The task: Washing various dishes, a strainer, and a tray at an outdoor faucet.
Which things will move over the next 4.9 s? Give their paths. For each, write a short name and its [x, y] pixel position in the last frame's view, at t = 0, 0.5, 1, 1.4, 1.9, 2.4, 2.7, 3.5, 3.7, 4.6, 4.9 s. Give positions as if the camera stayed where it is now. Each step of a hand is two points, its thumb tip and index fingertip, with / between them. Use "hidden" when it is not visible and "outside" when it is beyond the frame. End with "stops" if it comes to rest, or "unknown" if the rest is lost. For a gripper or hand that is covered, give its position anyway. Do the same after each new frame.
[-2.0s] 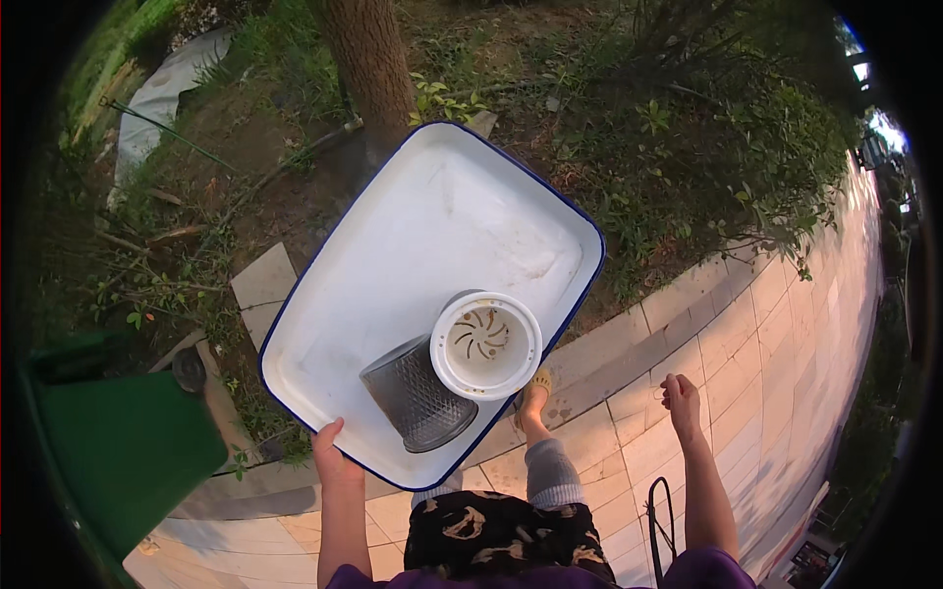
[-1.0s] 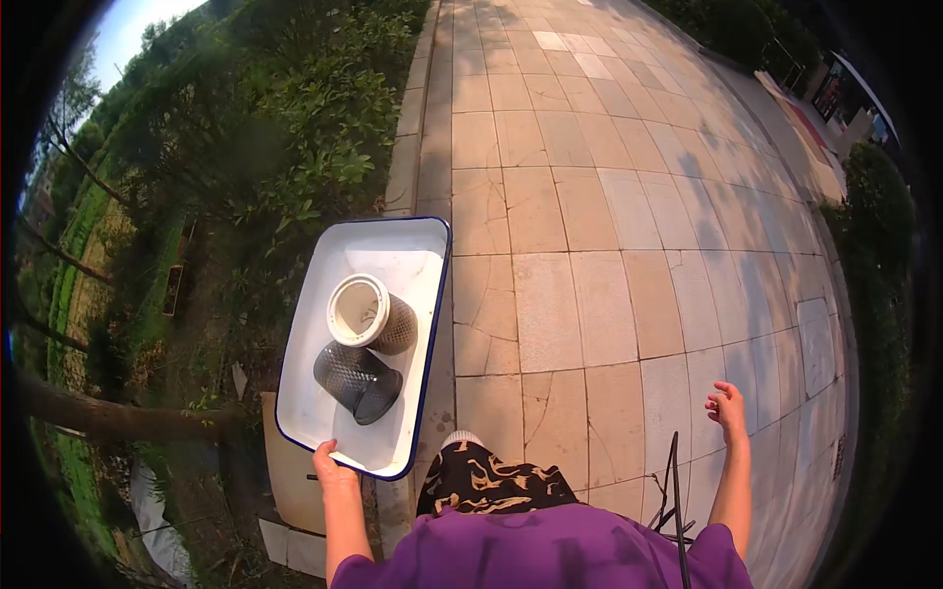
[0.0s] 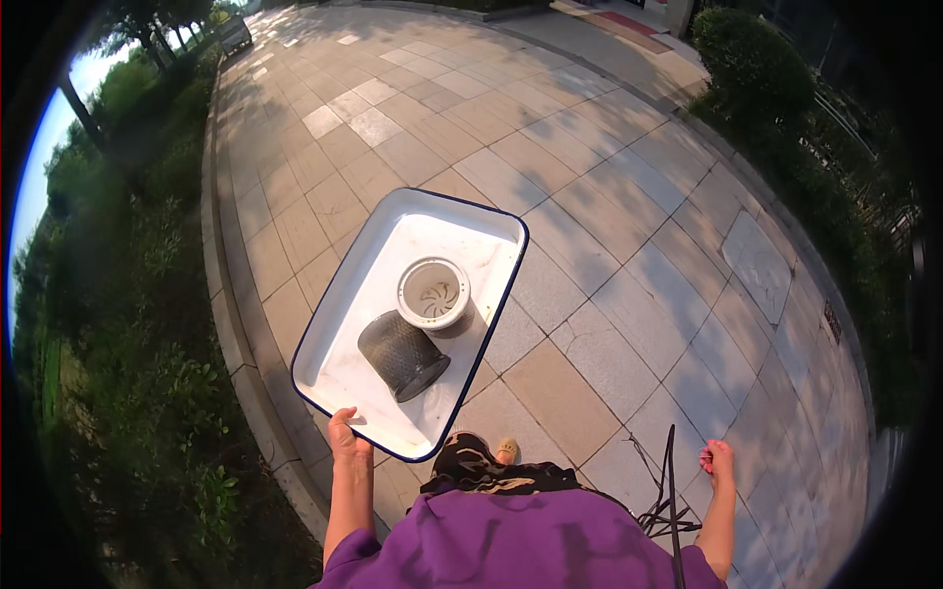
white enamel tray with blue rim: [411, 320] [481, 155] [531, 80] [553, 52] [575, 29] [579, 15] [581, 7] outside outside outside outside
white slotted strainer pot: [435, 294] [505, 141] [547, 72] [572, 48] [591, 27] [592, 13] [594, 7] outside outside outside outside
dark translucent textured pot: [402, 355] [476, 174] [527, 90] [553, 58] [576, 34] [580, 18] [582, 10] outside outside outside outside
thin white string loop: hidden hidden hidden [687, 120] hidden hidden hidden [653, 24] [654, 22] [656, 18] [655, 10]
left hand: [352, 408]/[354, 395] [424, 196]/[424, 197] [494, 96]/[490, 100] [526, 58]/[522, 62] [555, 31]/[552, 34] [563, 14]/[560, 18] [567, 6]/[564, 9] outside outside outside outside
right hand: [710, 442]/[708, 443] [709, 343]/[710, 340] [718, 245]/[718, 246] [686, 117]/[686, 120] [709, 152]/[709, 152] [670, 46]/[670, 49] [676, 75]/[677, 78] [653, 22]/[654, 24] [661, 41]/[662, 43] [656, 17]/[656, 19] [666, 26]/[667, 27]

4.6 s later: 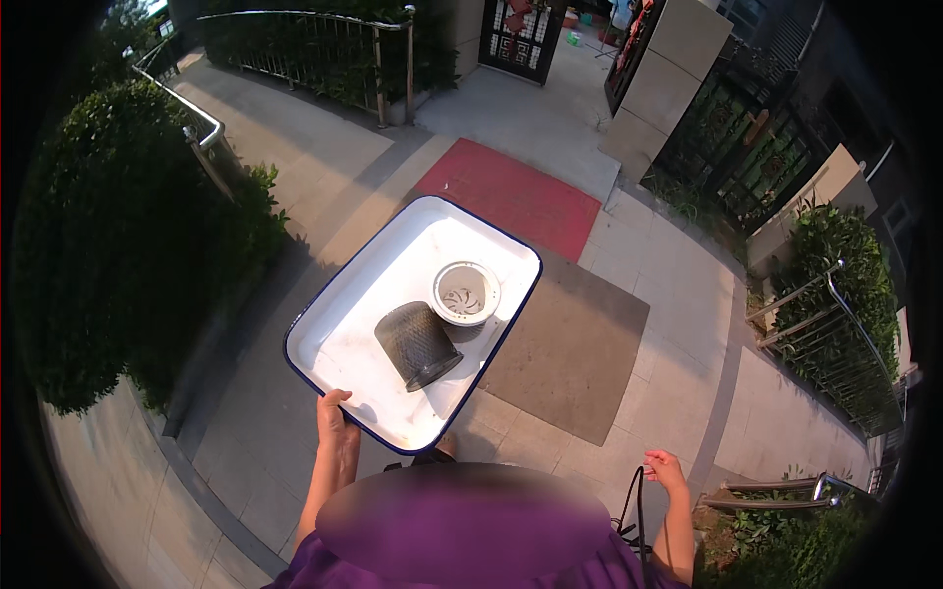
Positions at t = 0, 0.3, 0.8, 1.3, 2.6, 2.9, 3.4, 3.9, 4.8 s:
white enamel tray with blue rim: [414, 320] [454, 201] [503, 102] [554, 59] [595, 25] [591, 15] [568, 1] outside outside
white slotted strainer pot: [464, 294] [497, 184] [532, 94] [580, 58] [611, 22] [605, 12] outside outside outside
dark translucent textured pot: [417, 345] [454, 219] [506, 111] [560, 64] [601, 26] [596, 15] [572, 1] outside outside
thin white string loop: [648, 464] [654, 341] [628, 170] hidden hidden hidden hidden hidden hidden
left hand: [350, 396]/[348, 374] [390, 247]/[388, 240] [466, 114]/[462, 117] [530, 61]/[527, 64] [586, 23]/[584, 27] [583, 12]/[580, 16] outside/[558, 4] outside outside
right hand: [649, 458]/[646, 453] [671, 466]/[670, 472] [628, 161]/[625, 168] [589, 76]/[586, 83] [615, 37]/[617, 37] [608, 26]/[610, 27] [587, 7]/[587, 9] [588, 4]/[588, 6] outside

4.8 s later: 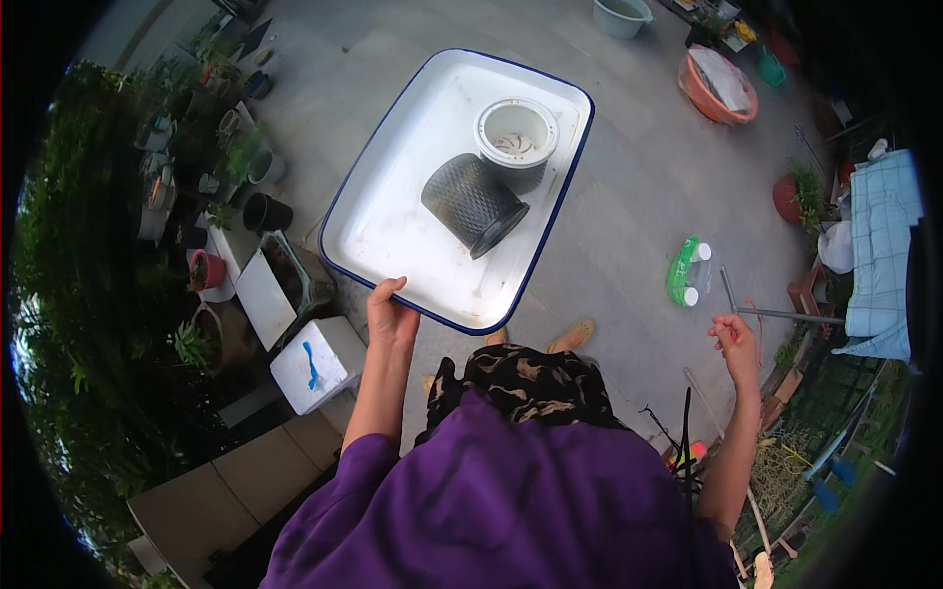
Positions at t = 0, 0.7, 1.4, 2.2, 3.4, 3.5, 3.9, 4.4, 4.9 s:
white enamel tray with blue rim: [458, 187] [681, 162] [778, 335] [786, 440] [754, 527] [744, 538] [733, 497] [685, 339] [660, 181]
white slotted strainer pot: [516, 140] [710, 160] [797, 349] [796, 449] [766, 524] [755, 543] [758, 515] [739, 316] [694, 148]
dark translucent textured pot: [473, 203] [664, 169] [769, 327] [782, 435] [745, 530] [736, 543] [728, 512] [688, 352] [662, 198]
thin white string loop: hidden [780, 356] outside hidden hidden hidden hidden hidden hidden
left hand: [400, 283]/[399, 257] [612, 173]/[612, 162] [743, 297]/[741, 290] [772, 426]/[771, 412] [726, 551]/[730, 532] [716, 558]/[723, 537] [684, 523]/[687, 500] [615, 421]/[610, 381] [624, 294]/[602, 260]
right hand: [711, 326]/[707, 322] [793, 356]/[787, 355] outside outside outside outside outside [693, 536]/[691, 533] [761, 393]/[756, 399]

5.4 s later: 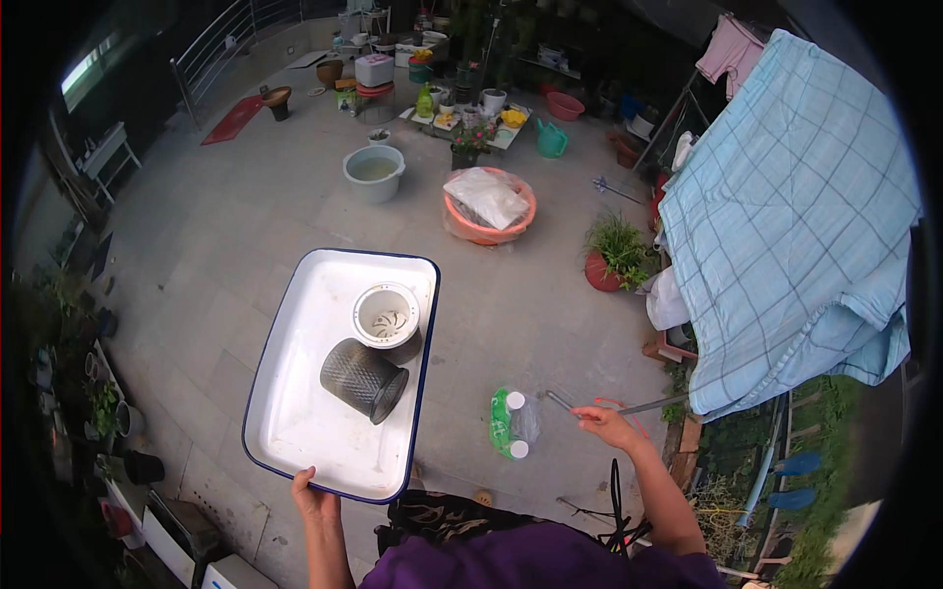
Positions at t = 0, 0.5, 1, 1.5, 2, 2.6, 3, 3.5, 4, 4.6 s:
white enamel tray with blue rim: [343, 374] [288, 272] [216, 206] [160, 208] [126, 205] [105, 193] [104, 175] [103, 163] [99, 159] [96, 154]
white slotted strainer pot: [386, 320] [334, 231] [246, 160] [176, 168] [137, 176] [113, 171] [112, 155] [109, 146] [105, 144] [101, 140]
dark translucent textured pot: [364, 380] [308, 279] [233, 200] [172, 197] [135, 197] [112, 186] [109, 169] [108, 157] [103, 154] [100, 149]
left hand: [312, 471]/[309, 444] [248, 351]/[254, 335] [196, 263]/[198, 263] [152, 243]/[154, 247] [119, 227]/[120, 235] [102, 205]/[102, 213] [99, 187]/[99, 193] [99, 172]/[99, 177] [96, 167]/[96, 171] [94, 161]/[93, 165]
right hand: [581, 424]/[575, 410] [550, 322]/[551, 327] [414, 171]/[417, 176] [317, 150]/[318, 150] [327, 170]/[328, 170] [209, 130]/[211, 132] [216, 132]/[216, 133] [187, 105]/[189, 105] [184, 126]/[186, 127] [167, 102]/[169, 102]

